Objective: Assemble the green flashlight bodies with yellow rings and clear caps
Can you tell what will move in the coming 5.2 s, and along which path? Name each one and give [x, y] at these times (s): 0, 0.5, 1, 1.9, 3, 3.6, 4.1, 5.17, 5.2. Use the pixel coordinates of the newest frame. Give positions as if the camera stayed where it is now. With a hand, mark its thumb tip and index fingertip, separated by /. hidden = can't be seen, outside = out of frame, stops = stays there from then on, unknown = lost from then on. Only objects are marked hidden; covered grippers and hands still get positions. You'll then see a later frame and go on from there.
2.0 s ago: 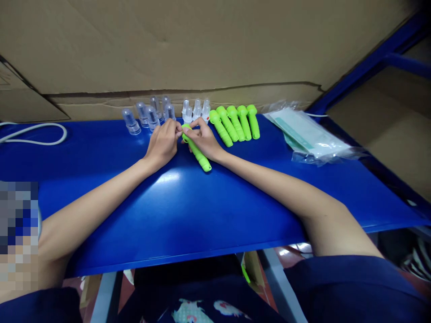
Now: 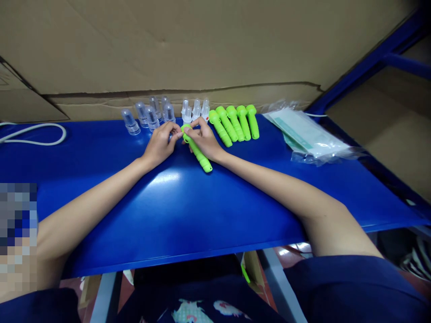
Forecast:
green flashlight body: [197, 149] [195, 145] [197, 146] [196, 147] [190, 145] [193, 141] stops
left hand: [180, 134]/[180, 135] [184, 133]/[184, 128] [192, 143]/[189, 144] [186, 128]/[181, 129] [178, 120]/[175, 129] [179, 121]/[178, 126] [180, 123]/[176, 124] [178, 129]/[179, 127] [178, 129]/[179, 127]
right hand: [179, 125]/[190, 129] [185, 117]/[192, 122] [184, 120]/[191, 126] [186, 114]/[182, 125] [172, 139]/[180, 130] [181, 125]/[178, 140] [185, 122]/[181, 136] [184, 117]/[182, 136] [184, 117]/[182, 136]

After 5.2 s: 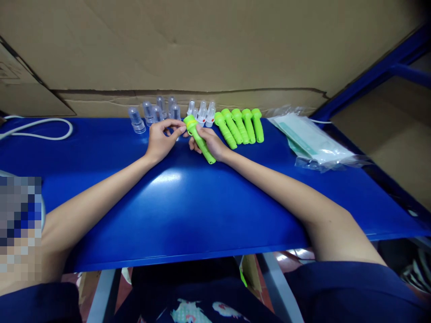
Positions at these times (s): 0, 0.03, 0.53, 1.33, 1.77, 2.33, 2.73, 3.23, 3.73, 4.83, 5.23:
left hand: [183, 128]/[184, 127] [183, 129]/[185, 127] [190, 127]/[185, 122] [194, 132]/[189, 125] [187, 124]/[188, 124] [184, 125]/[184, 127] [181, 124]/[183, 129] [181, 128]/[184, 130] [184, 127]/[185, 129] [188, 123]/[183, 126] [186, 122]/[183, 123]
right hand: [190, 117]/[187, 136] [190, 117]/[187, 136] [192, 114]/[189, 137] [192, 114]/[190, 140] [190, 116]/[187, 138] [188, 117]/[184, 137] [188, 116]/[185, 137] [188, 116]/[187, 136] [183, 125]/[189, 129] [178, 139]/[185, 133] [181, 134]/[192, 131]

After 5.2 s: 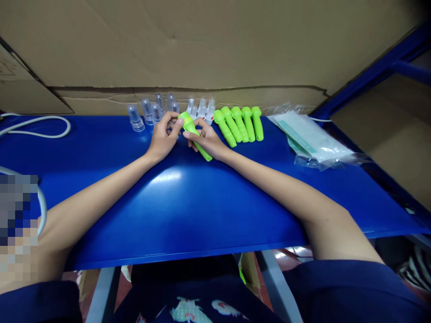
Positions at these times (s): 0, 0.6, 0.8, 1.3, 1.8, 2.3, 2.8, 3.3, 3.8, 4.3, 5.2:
left hand: [185, 120]/[182, 121] [186, 120]/[179, 130] [186, 119]/[176, 132] [184, 118]/[174, 132] [187, 121]/[182, 117] [187, 120]/[183, 118] [187, 119]/[184, 131] [189, 119]/[185, 134] [187, 118]/[183, 134] [189, 118]/[186, 129] [187, 121]/[186, 129]
right hand: [180, 131]/[192, 129] [182, 128]/[185, 137] [181, 129]/[185, 136] [177, 133]/[184, 135] [182, 124]/[187, 127] [183, 124]/[189, 126] [184, 124]/[193, 124] [184, 123]/[190, 122] [185, 123]/[192, 124] [185, 119]/[191, 129] [186, 118]/[190, 128]

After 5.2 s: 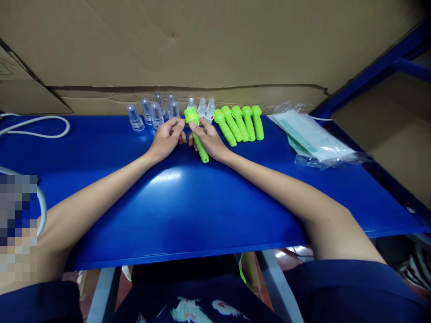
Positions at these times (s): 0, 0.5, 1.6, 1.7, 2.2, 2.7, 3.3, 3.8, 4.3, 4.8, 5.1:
green flashlight body: [197, 136] [197, 137] [205, 124] [205, 124] [204, 124] [200, 127] [195, 132] [201, 127] [192, 128] [188, 130] [190, 131]
white translucent light insert: hidden hidden hidden hidden hidden [194, 126] [186, 131] [180, 123] [162, 116] [162, 113] [166, 115]
left hand: [187, 120]/[186, 129] [186, 121]/[184, 130] [187, 123]/[188, 132] [186, 124]/[188, 132] [186, 124]/[188, 131] [182, 125]/[185, 128] [189, 135]/[181, 124] [182, 120]/[175, 114] [166, 108]/[163, 97] [167, 108]/[164, 95] [173, 112]/[170, 104]
right hand: [186, 118]/[190, 127] [186, 117]/[191, 129] [197, 115]/[200, 116] [197, 114]/[199, 116] [198, 114]/[199, 118] [194, 115]/[192, 122] [191, 124]/[190, 132] [198, 117]/[193, 125] [184, 132]/[186, 127] stops

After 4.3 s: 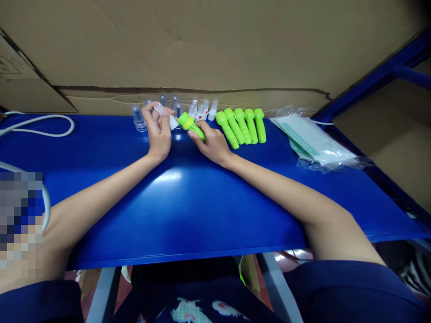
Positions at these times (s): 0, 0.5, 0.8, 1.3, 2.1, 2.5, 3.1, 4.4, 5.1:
green flashlight body: [195, 129] [192, 132] [193, 133] [193, 133] [190, 132] [191, 133] [197, 144] [277, 129] [270, 135]
white translucent light insert: [166, 117] [167, 113] [170, 116] [170, 117] [170, 115] [172, 117] [177, 117] hidden hidden
left hand: [170, 109]/[168, 99] [171, 109]/[168, 96] [177, 114]/[174, 105] [179, 116]/[173, 105] [173, 110]/[172, 100] [174, 111]/[174, 101] [176, 111]/[179, 102] [186, 115]/[191, 123] [188, 118]/[193, 125]
right hand: [187, 133]/[189, 129] [186, 136]/[188, 130] [186, 136]/[189, 128] [187, 137]/[188, 127] [187, 136]/[179, 119] [188, 134]/[176, 120] [187, 142]/[176, 122] [263, 124]/[263, 115] [258, 116]/[261, 114]

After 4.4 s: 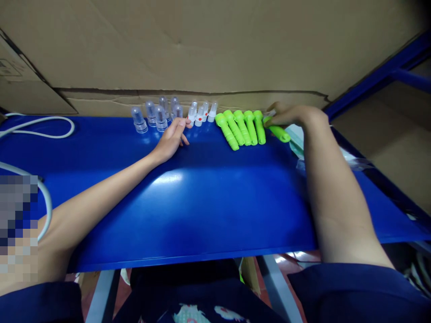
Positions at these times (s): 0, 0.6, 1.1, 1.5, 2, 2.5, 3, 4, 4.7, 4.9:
green flashlight body: [277, 131] [270, 137] [264, 134] stops
green flashlight body: [260, 127] [260, 127] [260, 128] [265, 114] [242, 122] [224, 124] [214, 130] [205, 133] [202, 129] [203, 127]
white translucent light insert: [192, 114] [192, 114] [192, 114] [192, 114] [192, 114] [192, 114] [192, 114] [190, 127] [180, 125] [180, 126]
left hand: [186, 117]/[192, 124] [188, 120]/[194, 127] [190, 125]/[195, 130] [192, 127]/[196, 131] [192, 129]/[196, 132] [195, 132]/[198, 135] [195, 136]/[198, 139] [191, 136]/[188, 124] [187, 120]/[185, 120] [186, 121]/[185, 118]
right hand: [263, 126]/[263, 116] [258, 118]/[260, 116] [255, 122]/[256, 112] [253, 110]/[266, 97] [228, 113]/[230, 97] [205, 118]/[203, 106] [200, 118]/[197, 106] [194, 137]/[185, 133] [194, 138]/[190, 123] [193, 137]/[192, 122]

